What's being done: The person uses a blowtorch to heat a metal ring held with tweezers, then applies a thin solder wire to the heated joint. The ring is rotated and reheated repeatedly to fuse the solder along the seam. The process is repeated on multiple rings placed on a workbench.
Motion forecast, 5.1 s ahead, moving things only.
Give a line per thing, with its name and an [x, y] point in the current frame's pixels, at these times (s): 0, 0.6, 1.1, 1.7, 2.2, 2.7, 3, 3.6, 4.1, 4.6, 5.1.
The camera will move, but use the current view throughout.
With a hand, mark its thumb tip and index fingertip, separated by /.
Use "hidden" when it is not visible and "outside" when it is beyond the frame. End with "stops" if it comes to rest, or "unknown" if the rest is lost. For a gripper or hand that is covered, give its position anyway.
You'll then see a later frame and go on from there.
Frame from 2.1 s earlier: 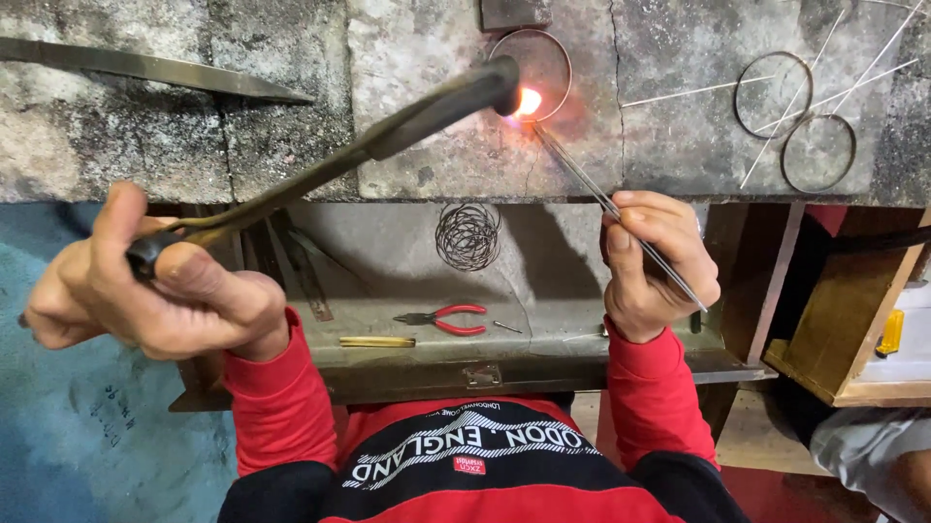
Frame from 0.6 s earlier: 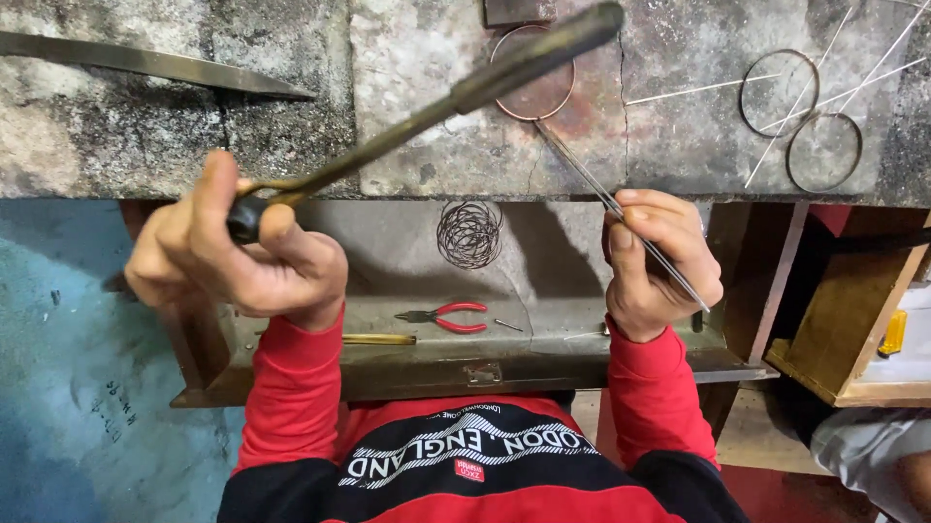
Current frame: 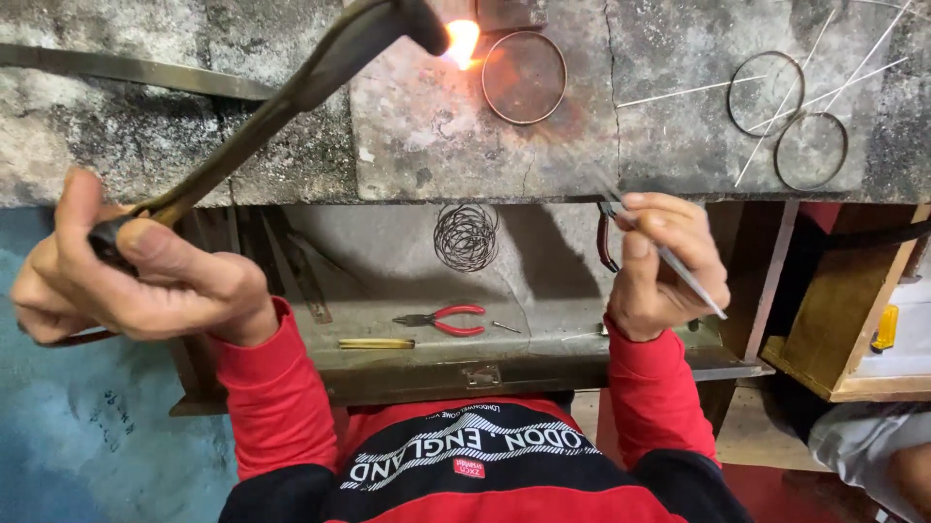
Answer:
gas blowtorch: [255, 134] [203, 120] [214, 117] [226, 123] [217, 120] [233, 114] [222, 123] [224, 124] [227, 115] [250, 125] [239, 123]
long steel tweezers: [650, 238] [640, 172] [631, 173] [669, 230] [528, 314] [585, 313] [814, 257] [875, 289] [870, 270] [709, 217] [662, 227]
thin metal ring: [524, 78] [524, 78] [522, 81] [572, 85] [458, 255] hidden hidden hidden hidden hidden hidden
thin metal ring: [810, 153] [810, 153] [810, 153] [810, 153] [810, 153] [810, 153] [810, 153] [810, 153] [810, 153] [810, 153] [527, 131]
left hand: [132, 236]/[90, 175] [84, 257]/[41, 189] [97, 250]/[55, 183] [106, 256]/[63, 187] [103, 255]/[57, 188] [103, 257]/[66, 187] [111, 260]/[77, 190] [112, 254]/[96, 186] [121, 246]/[101, 180] [120, 251]/[95, 181] [105, 252]/[81, 180]
right hand: [639, 233]/[646, 223] [634, 166]/[642, 156] [628, 169]/[634, 159] [668, 266]/[687, 265] [532, 320]/[524, 308] [569, 304]/[568, 294] [811, 271]/[824, 262] [888, 292]/[898, 281] [874, 264]/[878, 261] [705, 215]/[713, 193] [659, 224]/[660, 210]

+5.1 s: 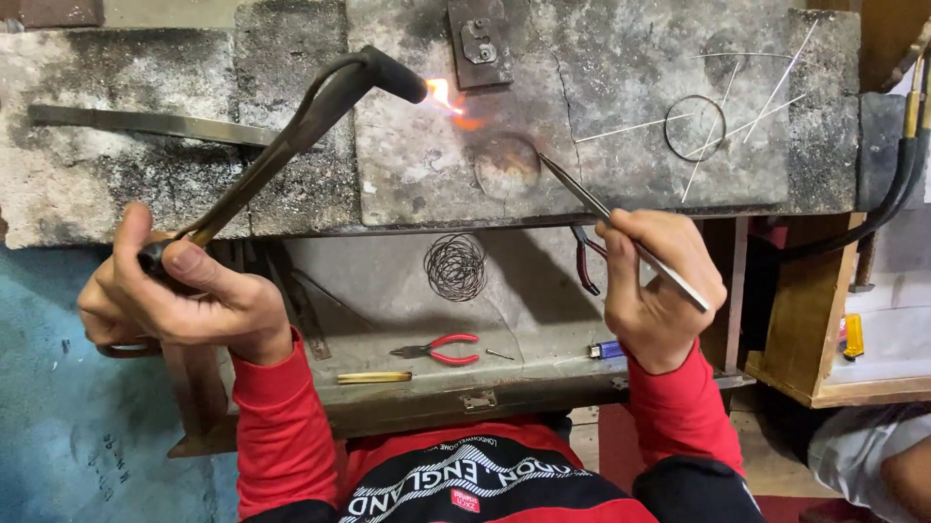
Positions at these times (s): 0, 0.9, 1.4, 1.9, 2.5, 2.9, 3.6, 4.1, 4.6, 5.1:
gas blowtorch: [274, 160] [336, 194] [324, 160] [394, 183] [359, 171] [326, 182] [335, 173] [374, 173] [381, 189] [363, 203]
long steel tweezers: [623, 231] [631, 194] [603, 185] [614, 227] [588, 238] stops
thin metal ring: [506, 166] [496, 127] stops
left hand: [165, 259]/[142, 208] [219, 265]/[197, 217] [226, 252]/[189, 206] [286, 253]/[251, 205] [251, 260]/[210, 215] [222, 269]/[186, 226] [238, 261]/[200, 220] [270, 252]/[239, 210] [268, 262]/[239, 213] [249, 275]/[213, 219]
right hand: [620, 229]/[619, 217] [634, 200]/[636, 178] [607, 189]/[607, 178] [613, 231]/[626, 222] [593, 248]/[612, 248] [590, 250]/[600, 242] stops

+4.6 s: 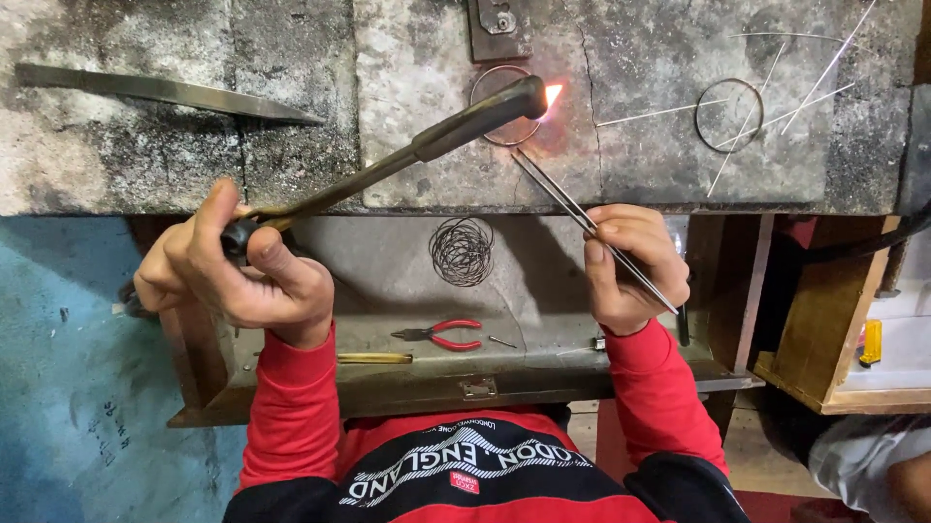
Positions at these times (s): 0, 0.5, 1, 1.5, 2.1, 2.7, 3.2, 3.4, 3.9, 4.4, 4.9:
gas blowtorch: [381, 169] [361, 183] [339, 175] [339, 153] [322, 149] [294, 155] [295, 168] [301, 174] [293, 159] [308, 179] [328, 180]
left hand: [255, 244]/[228, 188] [234, 257]/[199, 194] [211, 247]/[184, 190] [226, 242]/[186, 188] [210, 236]/[168, 183] [172, 247]/[130, 196] [172, 251]/[136, 192] [175, 252]/[142, 195] [179, 247]/[143, 194] [182, 251]/[155, 194] [194, 248]/[168, 190]

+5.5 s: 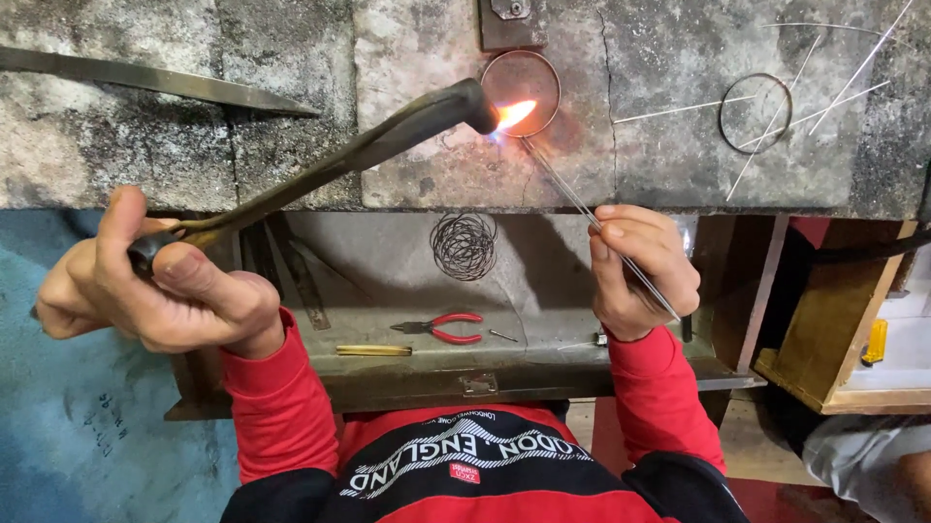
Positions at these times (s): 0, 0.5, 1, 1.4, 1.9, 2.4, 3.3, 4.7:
gas blowtorch: [303, 185] [278, 165] [360, 176] [374, 175] [358, 179] [338, 168] [337, 178] [358, 180]
left hand: [168, 261]/[139, 195] [144, 266]/[96, 199] [224, 258]/[186, 193] [235, 254]/[197, 189] [217, 255]/[185, 187] [205, 249]/[170, 186] [198, 259]/[167, 192] [219, 259]/[183, 191]

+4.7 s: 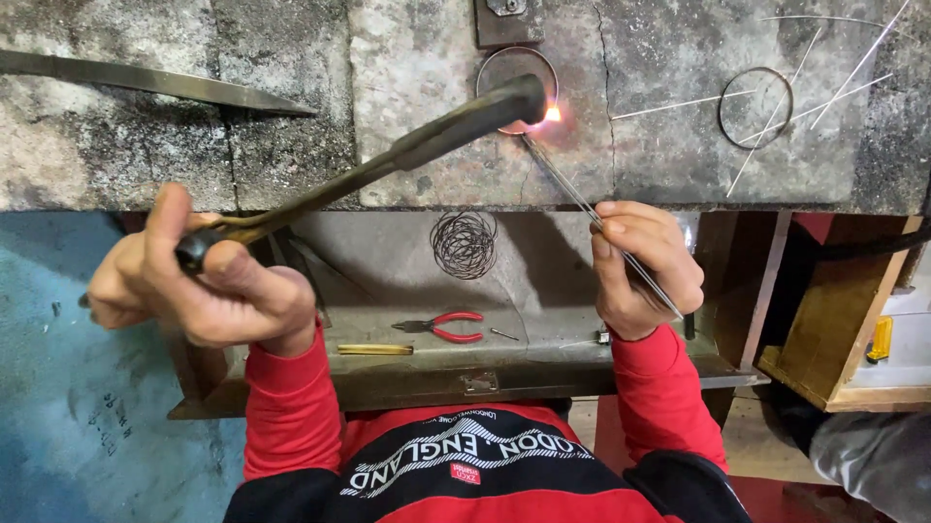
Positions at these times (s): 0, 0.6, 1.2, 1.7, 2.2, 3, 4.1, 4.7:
gas blowtorch: [354, 179] [306, 175] [271, 160] [300, 181] [379, 167] [307, 179] [225, 139] [221, 144]
long steel tweezers: [602, 227] [603, 228] [601, 226] [602, 227] [600, 227] [642, 203] [663, 241] [563, 299]
thin metal ring: [518, 90] [518, 90] [518, 90] [518, 90] [518, 90] [518, 90] [568, 111] [460, 256]
left hand: [215, 259]/[179, 192] [164, 260]/[131, 192] [138, 265]/[90, 197] [160, 266]/[130, 193] [249, 250]/[209, 187] [161, 267]/[130, 200] [112, 269]/[66, 199] [113, 263]/[74, 196]
right hand: [602, 231]/[609, 233] [600, 229]/[608, 232] [600, 232]/[610, 232] [600, 231]/[611, 231] [602, 234]/[610, 231] [645, 216]/[659, 198] [660, 271]/[675, 277] [564, 305]/[561, 304]

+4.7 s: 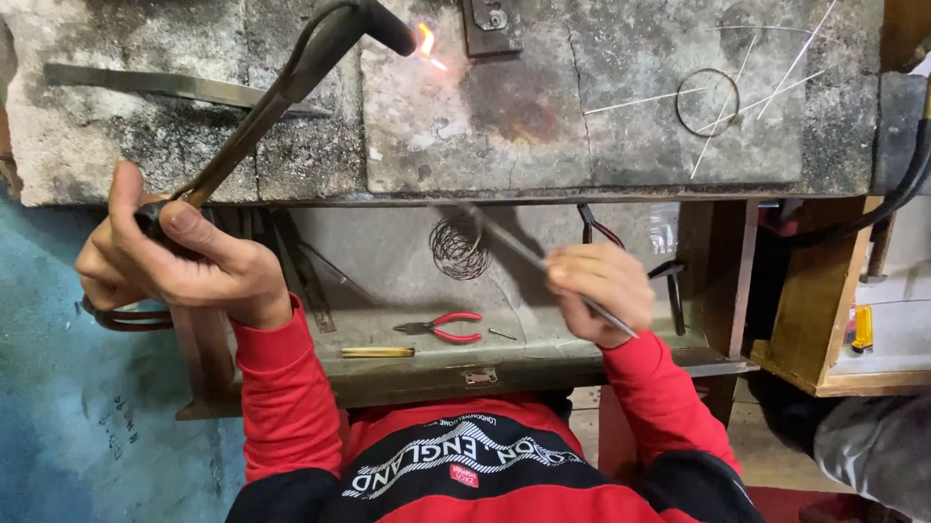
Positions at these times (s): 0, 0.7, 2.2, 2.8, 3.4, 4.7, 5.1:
gas blowtorch: [255, 128] [263, 123] [281, 122] [289, 115] [386, 136] [381, 147] [335, 143]
long steel tweezers: [553, 273] [669, 310] [592, 238] [615, 177] [621, 181] [587, 217] [583, 219]
thin metal ring: [707, 103] [707, 103] [707, 103] [506, 117] [497, 103] stops
left hand: [163, 219]/[130, 170] [182, 214]/[144, 167] [176, 219]/[144, 167] [182, 216]/[153, 165] [285, 210]/[241, 164] [292, 220]/[252, 171] [232, 219]/[201, 184]
right hand: [554, 279]/[551, 278] [660, 278]/[641, 282] [592, 254]/[591, 244] [614, 182]/[608, 170] [623, 198]/[631, 181] [589, 231]/[586, 217] [582, 231]/[586, 222]

